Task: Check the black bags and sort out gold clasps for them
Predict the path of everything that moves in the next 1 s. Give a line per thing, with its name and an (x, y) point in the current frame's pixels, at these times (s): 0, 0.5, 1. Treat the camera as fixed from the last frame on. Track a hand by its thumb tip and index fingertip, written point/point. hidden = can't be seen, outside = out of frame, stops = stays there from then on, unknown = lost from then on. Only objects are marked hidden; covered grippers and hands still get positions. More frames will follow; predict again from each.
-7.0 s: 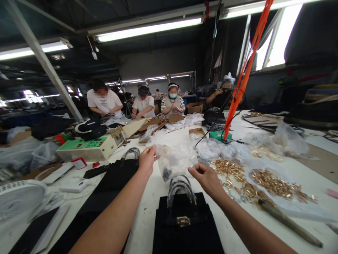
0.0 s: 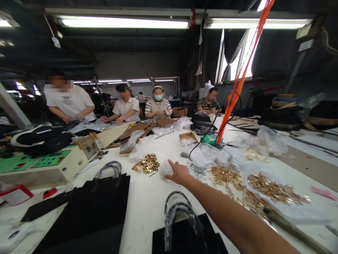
clear plastic bag: (168, 169) (178, 161) (182, 170)
right hand: (165, 174)/(170, 160) (178, 165)/(182, 160) (221, 240)/(218, 216)

